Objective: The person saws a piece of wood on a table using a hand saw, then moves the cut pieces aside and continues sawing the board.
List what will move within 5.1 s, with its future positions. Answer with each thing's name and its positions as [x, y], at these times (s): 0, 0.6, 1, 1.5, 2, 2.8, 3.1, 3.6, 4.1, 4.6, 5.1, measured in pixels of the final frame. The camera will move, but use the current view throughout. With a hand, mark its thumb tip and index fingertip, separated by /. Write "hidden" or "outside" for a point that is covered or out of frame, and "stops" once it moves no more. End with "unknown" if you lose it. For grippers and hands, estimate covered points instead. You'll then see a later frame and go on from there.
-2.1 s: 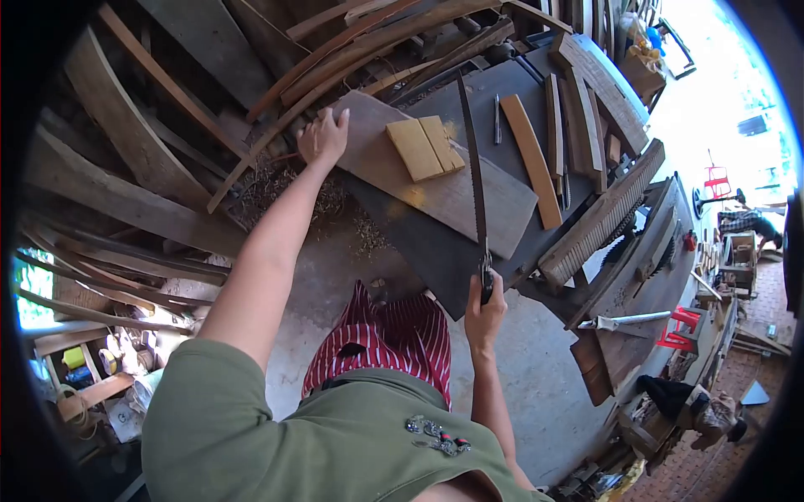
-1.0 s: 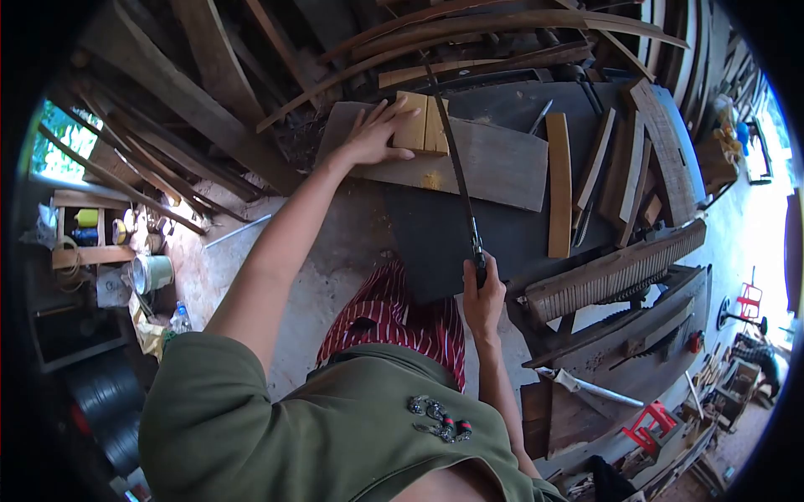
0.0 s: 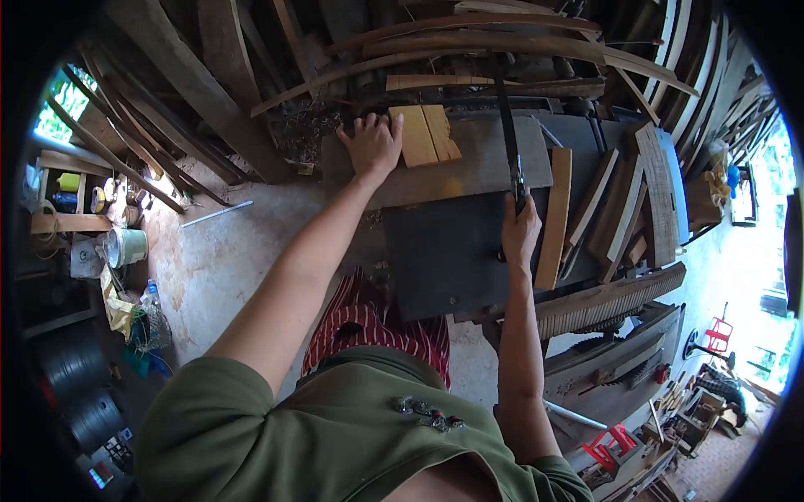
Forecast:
hand saw with black handle: [513, 153] [457, 185] [453, 192] [457, 203] [456, 204] [442, 161] [458, 215] [460, 219] [455, 213] [455, 207] [440, 154]
left hand: [400, 118]/[382, 122] [408, 121]/[394, 104] [410, 117]/[400, 108] [410, 116]/[400, 109] [408, 116]/[400, 108] [409, 116]/[401, 110] [410, 116]/[402, 108] [411, 115]/[403, 106] [410, 117]/[403, 107] [413, 116]/[404, 106] [418, 129]/[404, 103]
right hand: [510, 195]/[526, 189] [472, 254]/[479, 256] [471, 268]/[482, 257] [469, 282]/[478, 277] [468, 284]/[472, 288] [456, 230]/[465, 234] [468, 310]/[475, 307] [470, 307]/[475, 312] [466, 305]/[475, 301] [464, 298]/[473, 299] [453, 219]/[463, 222]

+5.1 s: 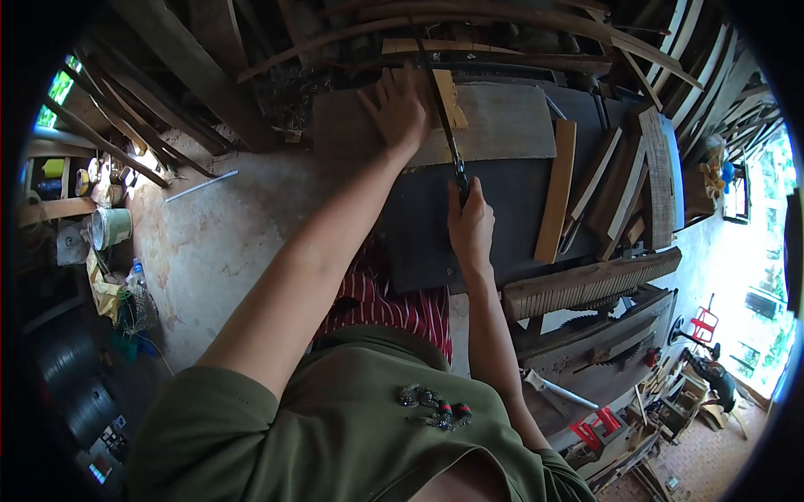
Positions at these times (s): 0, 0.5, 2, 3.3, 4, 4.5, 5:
hand saw with black handle: [442, 115] [448, 122] [445, 118] [457, 176] [455, 156] [457, 156] [452, 132]
right hand: [454, 185]/[465, 189] [462, 190]/[473, 193] [456, 183]/[466, 187] [465, 274]/[472, 277] [464, 242]/[469, 247] [469, 244]/[473, 249] [465, 225]/[474, 223]

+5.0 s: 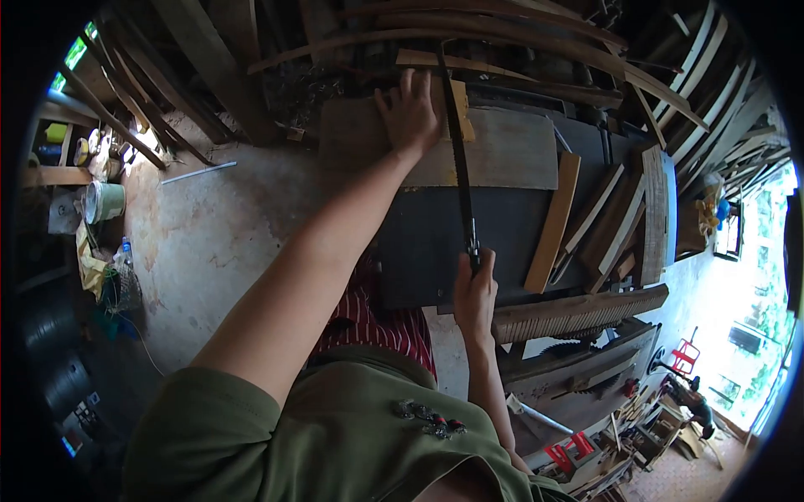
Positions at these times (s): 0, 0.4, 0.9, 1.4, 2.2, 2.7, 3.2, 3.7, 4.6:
hand saw with black handle: [460, 157] [455, 117] [451, 95] [441, 93] [442, 103] [446, 112] [446, 122] [452, 156] [448, 153]
yellow wood block: [443, 110] [445, 108] [444, 108] [435, 94] [437, 103] stops
left hand: [432, 100]/[424, 72] [434, 99]/[426, 70] [435, 98]/[426, 70] [419, 80]/[416, 51] [429, 101]/[420, 70] stops
right hand: [463, 251]/[471, 250] [460, 189]/[472, 190] [455, 165]/[466, 170] [437, 162]/[449, 158] [443, 160]/[455, 158] [452, 177]/[464, 171] [454, 206]/[465, 199] [454, 250]/[466, 245] [447, 248]/[463, 239]

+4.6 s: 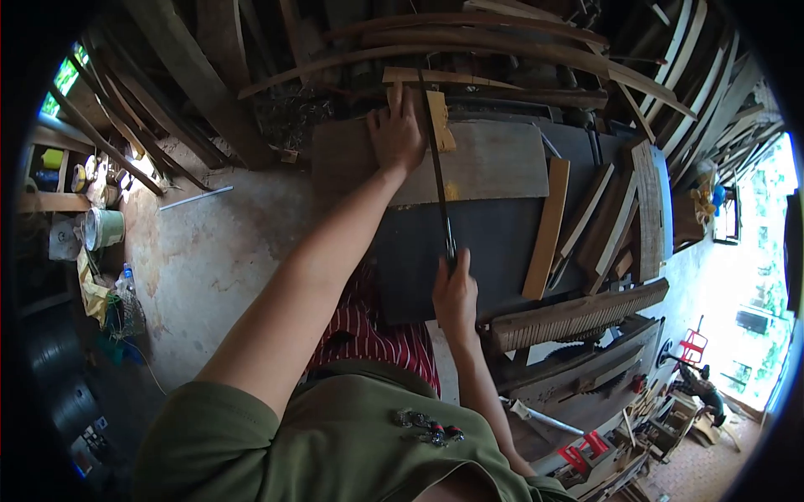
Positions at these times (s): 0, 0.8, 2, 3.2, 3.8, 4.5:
hand saw with black handle: [437, 169] [433, 138] [431, 128] [435, 154] [436, 145] [435, 135]
left hand: [413, 119]/[403, 89] [411, 121]/[402, 87] [411, 118]/[399, 89] [414, 98]/[387, 78] [406, 96]/[391, 82] [408, 99]/[398, 88]
right hand: [442, 263]/[458, 253] [439, 218]/[451, 213] [435, 202]/[451, 194] [440, 237]/[450, 231] [446, 227]/[455, 221] [446, 210]/[457, 201]

